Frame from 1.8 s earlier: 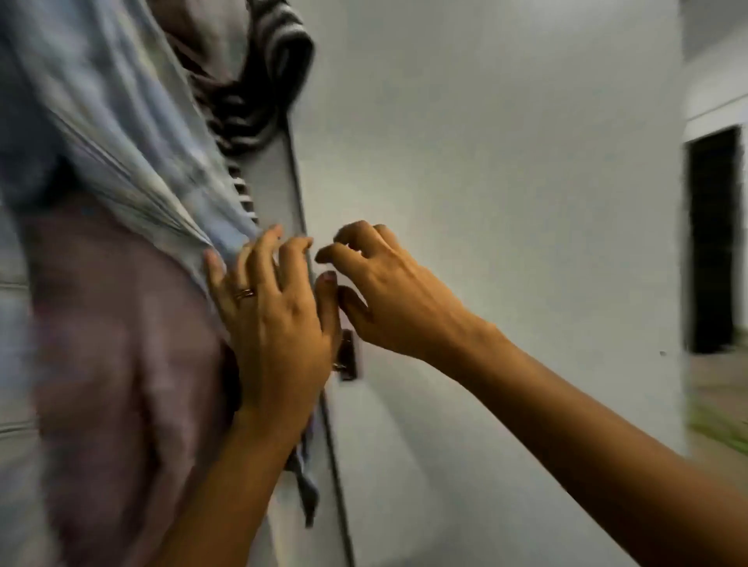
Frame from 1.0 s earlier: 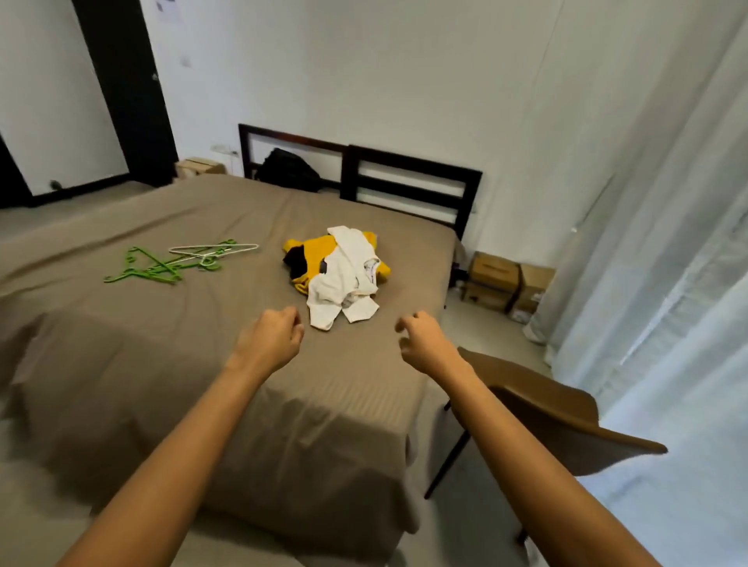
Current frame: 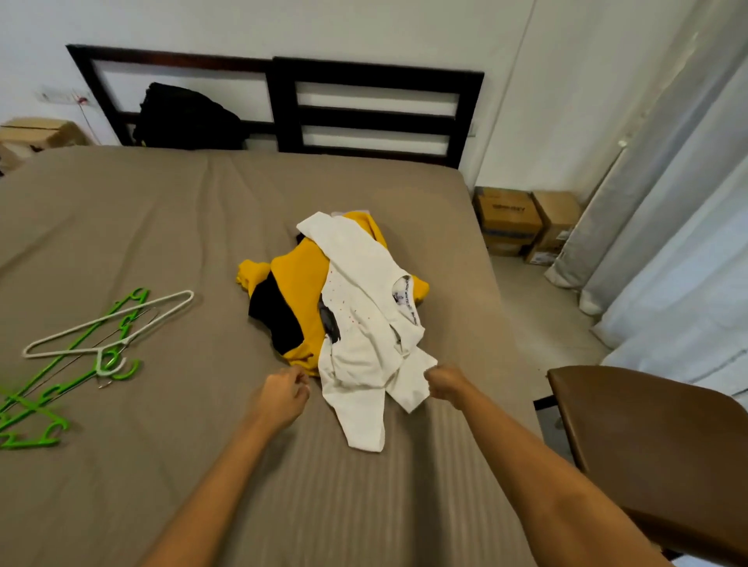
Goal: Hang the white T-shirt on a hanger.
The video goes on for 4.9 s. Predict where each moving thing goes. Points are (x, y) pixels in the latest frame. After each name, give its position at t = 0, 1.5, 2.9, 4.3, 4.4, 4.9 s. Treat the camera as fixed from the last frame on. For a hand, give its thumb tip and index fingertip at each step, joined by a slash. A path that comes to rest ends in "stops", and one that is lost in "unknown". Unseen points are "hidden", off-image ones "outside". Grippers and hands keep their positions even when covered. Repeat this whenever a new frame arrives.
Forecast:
white PANTHER T-shirt: (367, 321) (501, 326) (419, 347) (328, 388) stops
left hand: (304, 386)/(301, 385) (418, 191)/(418, 201) (206, 30)/(227, 72) (266, 356)/(248, 335) (228, 377)/(209, 361) (79, 448)/(49, 425)
right hand: (430, 382)/(423, 379) (542, 129)/(530, 87) (711, 72)/(625, 129) (333, 347)/(336, 314) (286, 371)/(287, 350) (106, 377)/(100, 357)

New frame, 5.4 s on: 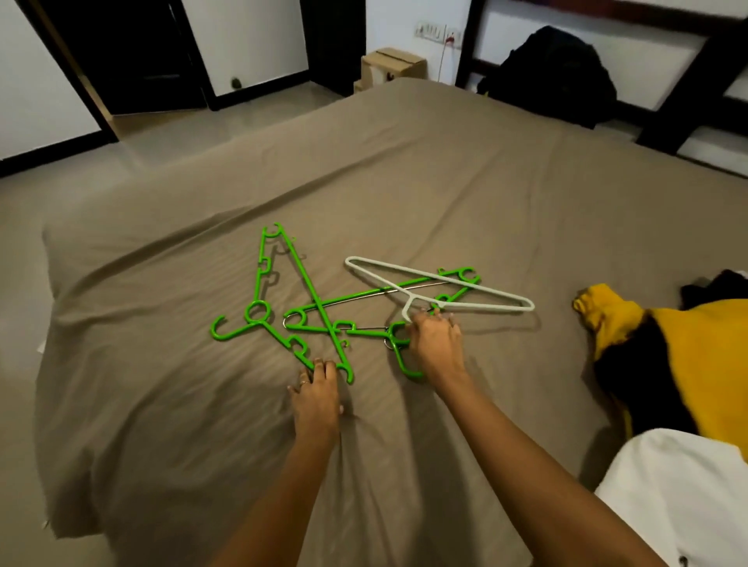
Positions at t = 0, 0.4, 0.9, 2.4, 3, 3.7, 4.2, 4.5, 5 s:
white PANTHER T-shirt: (684, 503) (684, 503) (684, 503) outside outside outside outside outside hidden
white plastic hanger: (432, 291) (514, 344) outside outside outside outside outside outside hidden
left hand: (340, 404)/(329, 361) (436, 334)/(429, 268) outside outside (728, 478)/(721, 490) (709, 487)/(690, 490) (726, 528)/(739, 546) outside unknown
right hand: (414, 328)/(414, 325) (599, 341)/(582, 342) outside outside outside outside outside outside unknown

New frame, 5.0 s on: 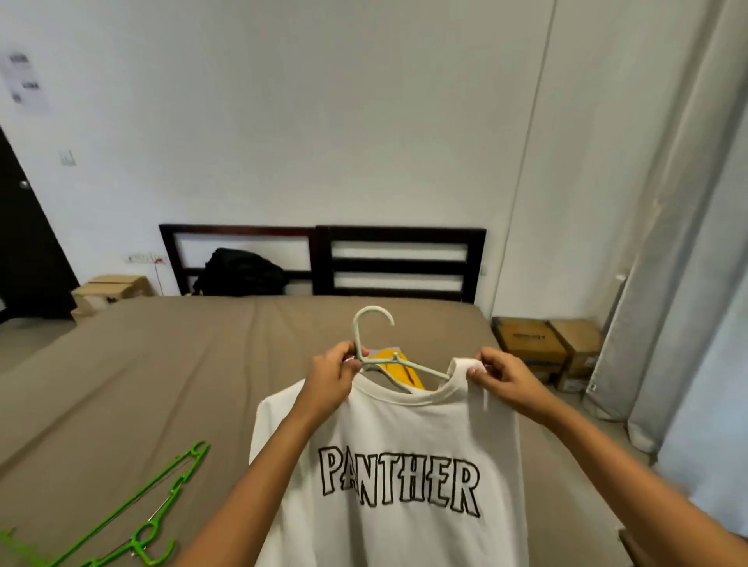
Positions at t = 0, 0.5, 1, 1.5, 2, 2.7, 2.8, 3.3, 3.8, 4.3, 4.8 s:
white PANTHER T-shirt: (397, 491) (412, 326) (445, 336) (491, 376) (479, 345) (516, 352) (521, 349) (492, 342) (515, 342) outside hidden
white plastic hanger: (383, 360) (429, 82) outside outside outside outside outside outside outside outside hidden
left hand: (354, 360)/(368, 355) (368, 76)/(383, 67) outside outside outside outside/(384, 55) outside/(393, 48) outside outside/(426, 18) outside unknown
right hand: (464, 369)/(478, 378) (600, 101)/(607, 99) (675, 34)/(676, 30) (704, 22)/(679, 52) outside outside outside outside outside unknown

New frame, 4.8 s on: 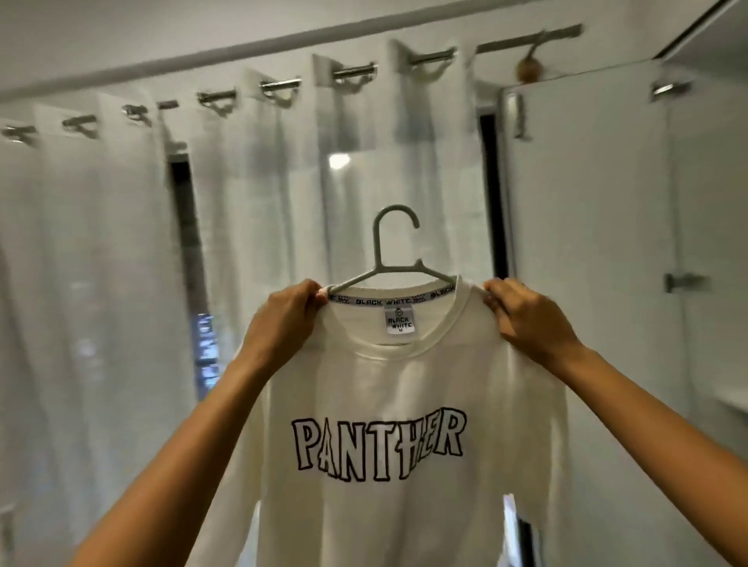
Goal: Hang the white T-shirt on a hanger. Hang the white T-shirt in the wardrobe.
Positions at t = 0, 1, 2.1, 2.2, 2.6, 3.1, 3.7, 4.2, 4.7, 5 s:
white PANTHER T-shirt: (386, 456) outside outside outside outside outside hidden hidden hidden hidden
white plastic hanger: (395, 270) outside outside outside outside outside hidden hidden hidden hidden
left hand: (321, 287)/(318, 295) outside outside outside outside outside outside (451, 427)/(456, 430) outside outside
right hand: (488, 296)/(486, 292) outside outside outside outside outside outside (536, 369)/(537, 372) outside outside

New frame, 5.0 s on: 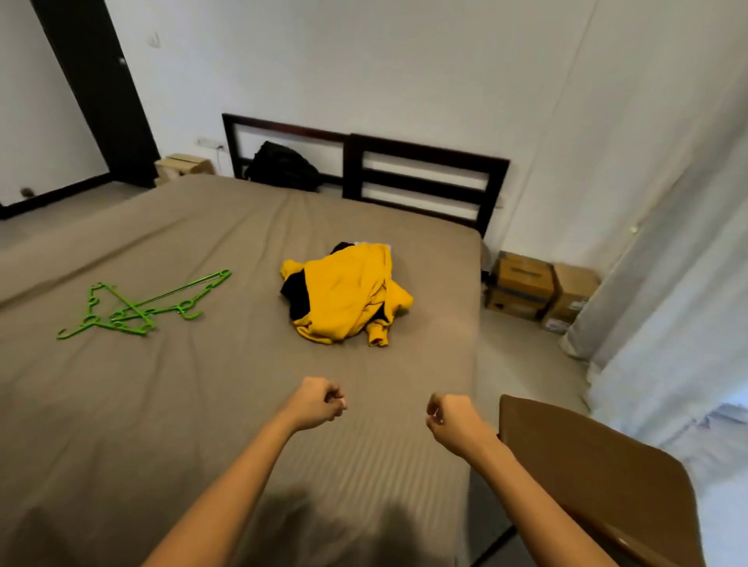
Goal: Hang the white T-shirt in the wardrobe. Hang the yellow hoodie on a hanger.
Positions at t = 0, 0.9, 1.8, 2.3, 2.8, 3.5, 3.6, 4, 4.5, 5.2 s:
yellow hoodie: (346, 292) (318, 264) (299, 259) (293, 220) (241, 180) (286, 337) (291, 342) (294, 348) (291, 362) (196, 275)
left hand: (340, 401)/(341, 408) (284, 330)/(283, 330) (302, 281)/(304, 283) (316, 275)/(314, 265) (268, 217)/(274, 220) (273, 345)/(276, 331) (270, 360)/(274, 338) (269, 329)/(270, 341) (279, 346)/(282, 352) (279, 345)/(286, 326)
right hand: (429, 413)/(429, 411) (337, 304)/(352, 308) (329, 315)/(346, 285) (351, 213)/(349, 213) (352, 197)/(375, 211) (342, 355)/(355, 349) (310, 364)/(346, 356) (316, 385)/(315, 385) (342, 369)/(355, 358) (303, 356)/(320, 335)

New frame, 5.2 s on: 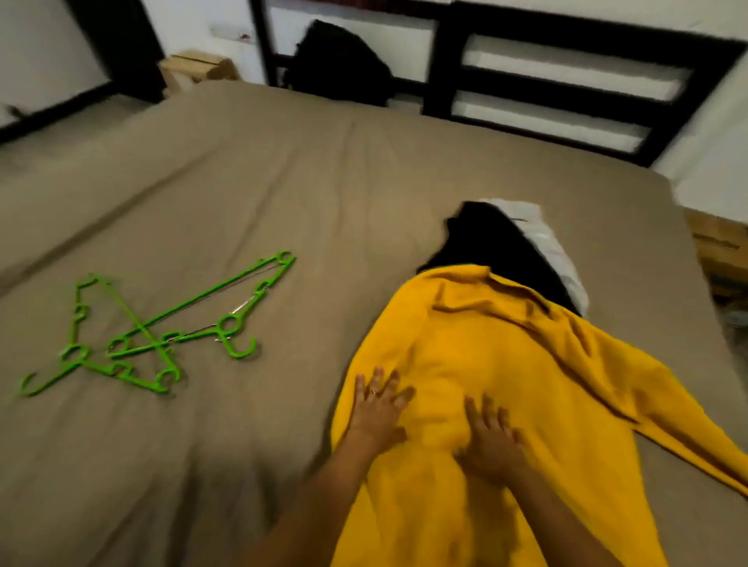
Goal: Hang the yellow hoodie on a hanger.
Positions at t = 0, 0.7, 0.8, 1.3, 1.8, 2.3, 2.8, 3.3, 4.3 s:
yellow hoodie: (491, 409) (491, 409) (491, 409) (491, 409) (491, 409) (491, 409) (494, 386) (509, 391) (507, 400)
green plastic hanger: (107, 343) (107, 343) (93, 345) (147, 289) (481, 338) (660, 328) (690, 305) (642, 299) (572, 293)
left hand: (408, 431)/(412, 385) (195, 457)/(170, 419) (191, 459)/(171, 420) (188, 456)/(163, 423) (394, 317)/(374, 290) (478, 295)/(463, 283) (476, 265)/(476, 262) (483, 250)/(484, 251) (501, 276)/(525, 261)
right hand: (449, 446)/(470, 396) (162, 374)/(166, 353) (146, 401)/(143, 372) (240, 325)/(227, 331) (586, 418)/(580, 436) outside outside outside/(747, 351) (683, 338)/(663, 316)

